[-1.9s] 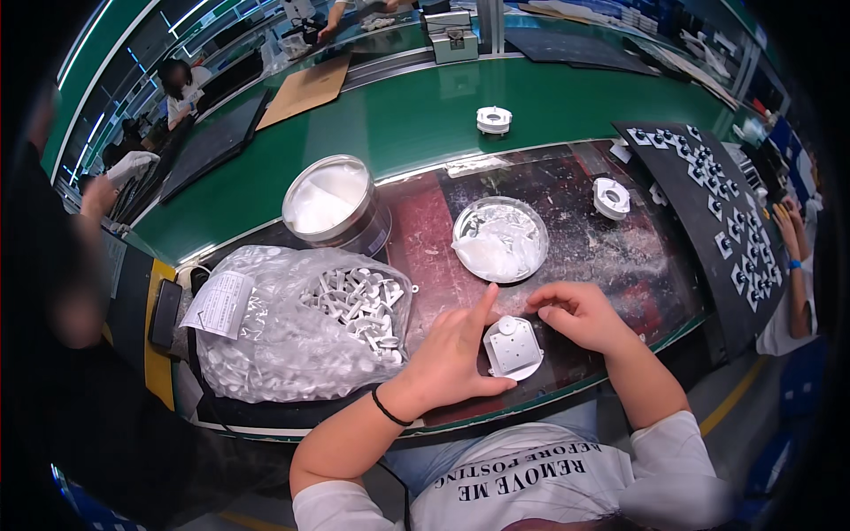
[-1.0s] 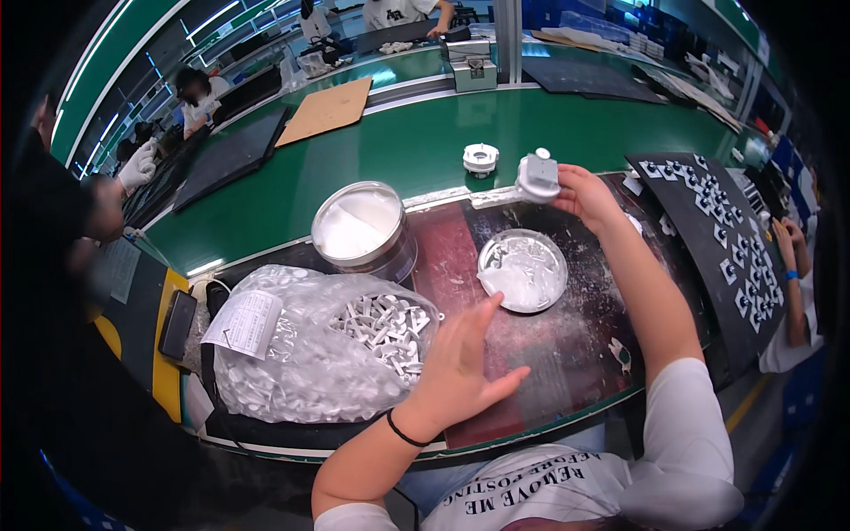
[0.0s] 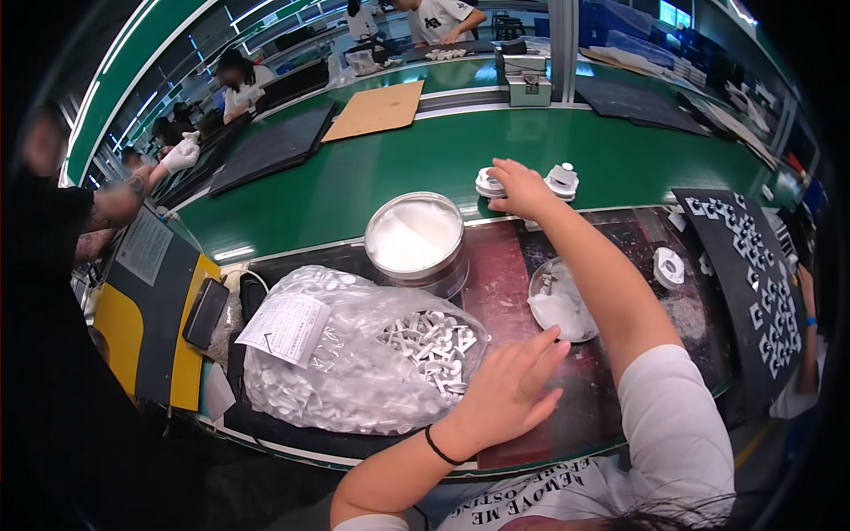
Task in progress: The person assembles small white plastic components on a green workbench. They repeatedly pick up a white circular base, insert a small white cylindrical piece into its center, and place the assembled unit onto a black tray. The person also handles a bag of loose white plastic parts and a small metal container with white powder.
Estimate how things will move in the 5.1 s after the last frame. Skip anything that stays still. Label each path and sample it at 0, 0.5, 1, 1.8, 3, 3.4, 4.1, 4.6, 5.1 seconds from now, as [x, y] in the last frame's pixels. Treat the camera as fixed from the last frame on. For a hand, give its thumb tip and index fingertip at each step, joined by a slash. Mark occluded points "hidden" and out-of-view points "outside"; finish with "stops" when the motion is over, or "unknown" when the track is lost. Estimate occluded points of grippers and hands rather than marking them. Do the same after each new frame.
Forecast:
white circular base: [490, 183] [513, 197] [567, 399] [572, 418] stops
left hand: [553, 393]/[564, 339] [549, 382]/[559, 331] [554, 423]/[580, 354] [524, 376]/[510, 347] [450, 333]/[448, 317] [458, 334]/[451, 317] [468, 335]/[457, 315] stops
right hand: [499, 202]/[494, 174] [521, 219]/[518, 200] [585, 384]/[560, 384] [594, 385]/[593, 366] [669, 262]/[670, 249] [692, 223]/[703, 223] [686, 208]/[697, 207] [683, 211]/[692, 208] [680, 212]/[692, 206]

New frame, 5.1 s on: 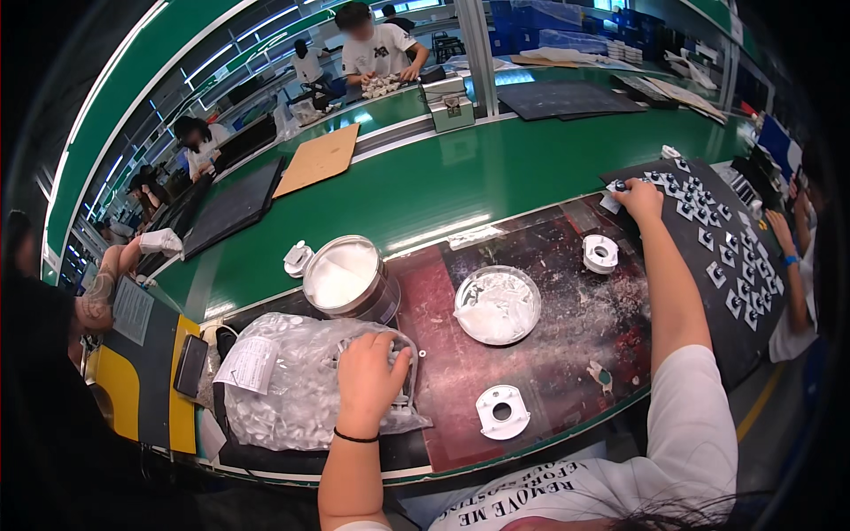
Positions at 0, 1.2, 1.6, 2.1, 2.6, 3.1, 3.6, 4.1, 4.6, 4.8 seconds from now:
square plate with black hub: [620, 187] [497, 393] [501, 397] [507, 410] [515, 407] [525, 404] [519, 404] [515, 408] [510, 403] [510, 403]
left hand: [406, 351]/[393, 336] [475, 389]/[472, 382] [484, 414]/[479, 370] [504, 439]/[503, 361] [505, 438]/[505, 360] [517, 439]/[515, 363] [517, 435]/[507, 358] [520, 436]/[507, 357] [487, 422]/[476, 362] [391, 366]/[389, 353]
right hand: [614, 195]/[626, 185] [508, 358]/[484, 379] [518, 415]/[495, 393] [523, 430]/[508, 408] [523, 427]/[514, 399] [538, 422]/[532, 395] [529, 423]/[518, 394] [529, 425]/[514, 398] [530, 407]/[525, 376] [537, 363]/[541, 346]

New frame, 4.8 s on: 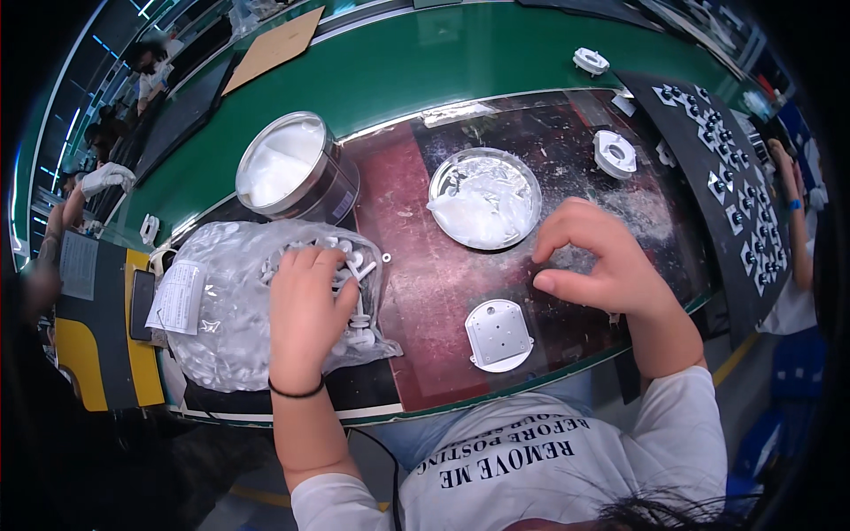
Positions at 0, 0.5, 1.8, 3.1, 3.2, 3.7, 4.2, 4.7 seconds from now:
white flat-headed pin: hidden hidden [524, 196] [528, 213] [529, 212] [513, 245] [530, 268] [484, 295]
white circular base: [591, 61] [591, 61] [591, 61] [591, 61] [591, 61] [591, 61] [423, 67] [473, 91]
left hand: [348, 277]/[344, 260] [338, 270]/[343, 255] [415, 288]/[394, 234] [419, 299]/[405, 245] [419, 300]/[408, 250] [421, 293]/[419, 255] [410, 101]/[410, 75] [443, 135]/[440, 93]
right hand: [540, 285]/[546, 262] [537, 266]/[543, 259] [535, 212]/[533, 199] [544, 215]/[542, 207] [543, 214]/[542, 206] [522, 266]/[512, 254] [535, 279]/[523, 260] [497, 312]/[480, 294]

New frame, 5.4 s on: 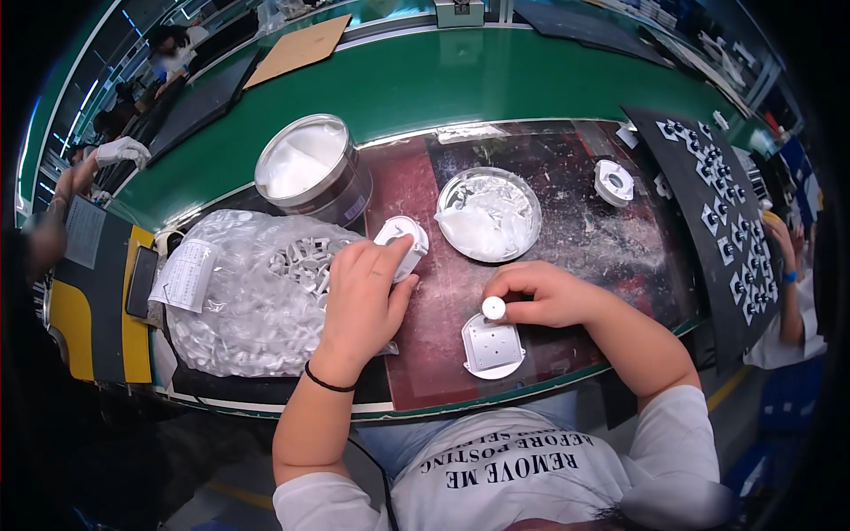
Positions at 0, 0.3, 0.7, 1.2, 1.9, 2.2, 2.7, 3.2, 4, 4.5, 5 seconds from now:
white circular base: [493, 349] [493, 349] [493, 349] [489, 344] [479, 121] [473, 96] [399, 98] stops
square plate with black hub: [494, 346] [494, 346] [494, 346] [491, 341] [480, 110] [474, 87] [397, 88] stops
white flat-headed pin: [494, 308] [496, 311] [492, 315] [487, 317] [491, 90] [485, 78] [410, 78] stops
white circular base: [402, 244] [406, 251] [408, 255] [416, 264] [416, 261] [413, 260] [425, 286] [499, 321] [489, 332] stops
left hand: [408, 280]/[409, 239] [413, 289]/[417, 248] [416, 294]/[419, 253] [456, 376]/[463, 304] [434, 308]/[426, 256] [430, 301]/[426, 256] [432, 320]/[427, 281] [477, 376]/[487, 313] [441, 323]/[448, 290] [348, 275]/[349, 255] [344, 271]/[345, 249]
right hand: [497, 321]/[486, 308] [499, 323]/[486, 311] [523, 311]/[497, 294] [518, 330]/[502, 319] [508, 118]/[502, 124] [489, 92]/[491, 101] [486, 240]/[470, 201] [523, 324]/[500, 266] [521, 375]/[505, 371] [546, 365]/[542, 352] [680, 296]/[684, 280]

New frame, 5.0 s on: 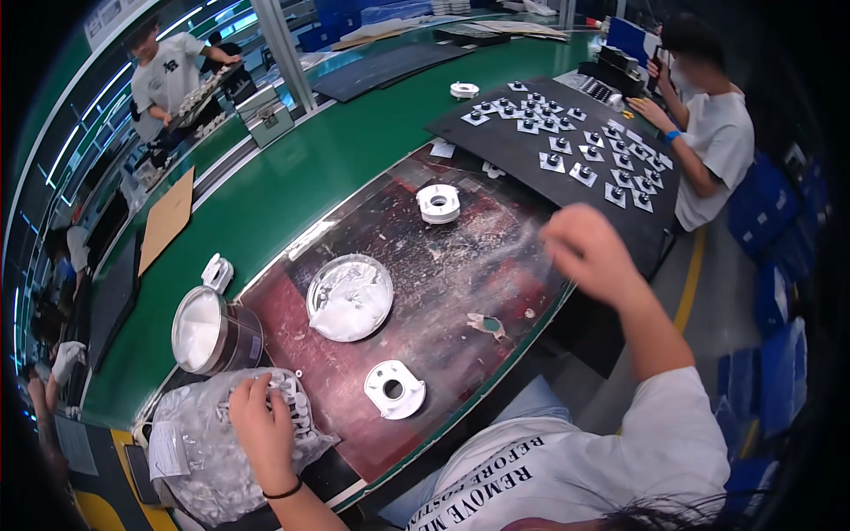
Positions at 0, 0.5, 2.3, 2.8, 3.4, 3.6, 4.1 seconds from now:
square plate with black hub: [551, 162] [556, 162] [362, 400] [385, 404] [395, 390] stops
left hand: [275, 396]/[267, 379] [277, 387]/[268, 371] [356, 403]/[352, 389] [376, 420]/[379, 400] [416, 420]/[363, 346] stops
right hand: [553, 252]/[548, 237] [556, 174]/[559, 155] [379, 410]/[353, 373] [416, 425]/[390, 398] [423, 402]/[398, 384] [422, 403]/[399, 387] [421, 402]/[404, 389]

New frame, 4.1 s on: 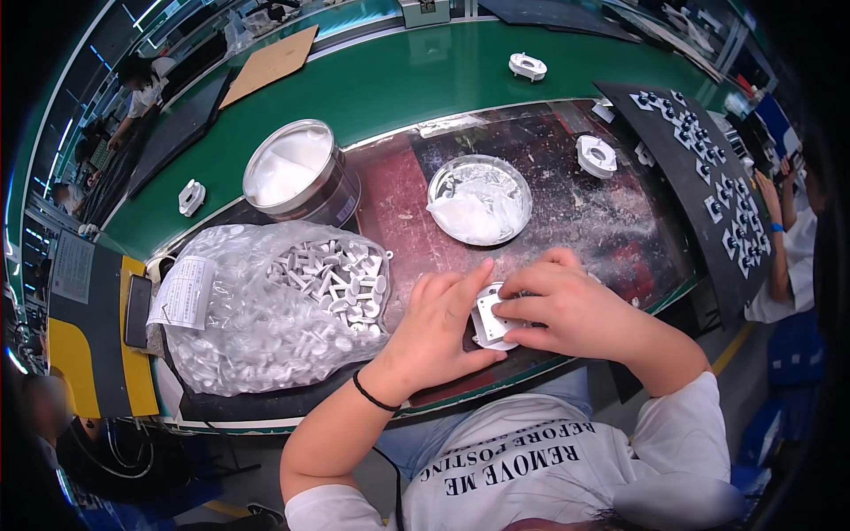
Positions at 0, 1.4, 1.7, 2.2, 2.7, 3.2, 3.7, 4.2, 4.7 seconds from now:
white circular base: [527, 66] [527, 66] [527, 66] [443, 79] [553, 125] stops
white flat-headed pin: hidden hidden hidden [371, 262] [399, 256] [475, 304] [524, 200] [518, 206] [520, 209]
left hand: [492, 353]/[492, 256] [380, 278]/[376, 272] [379, 258]/[370, 250] [361, 260]/[353, 242] [402, 268]/[397, 260] [461, 305]/[463, 288] [431, 290]/[426, 247] [434, 293]/[435, 258] [438, 296]/[440, 263]
right hand: [515, 340]/[505, 320] [555, 295]/[545, 266] [489, 126]/[484, 111] [453, 100]/[453, 82] [557, 146]/[558, 126] [500, 287]/[490, 276] [534, 207]/[532, 198] [531, 213]/[527, 205] [533, 213]/[531, 210]

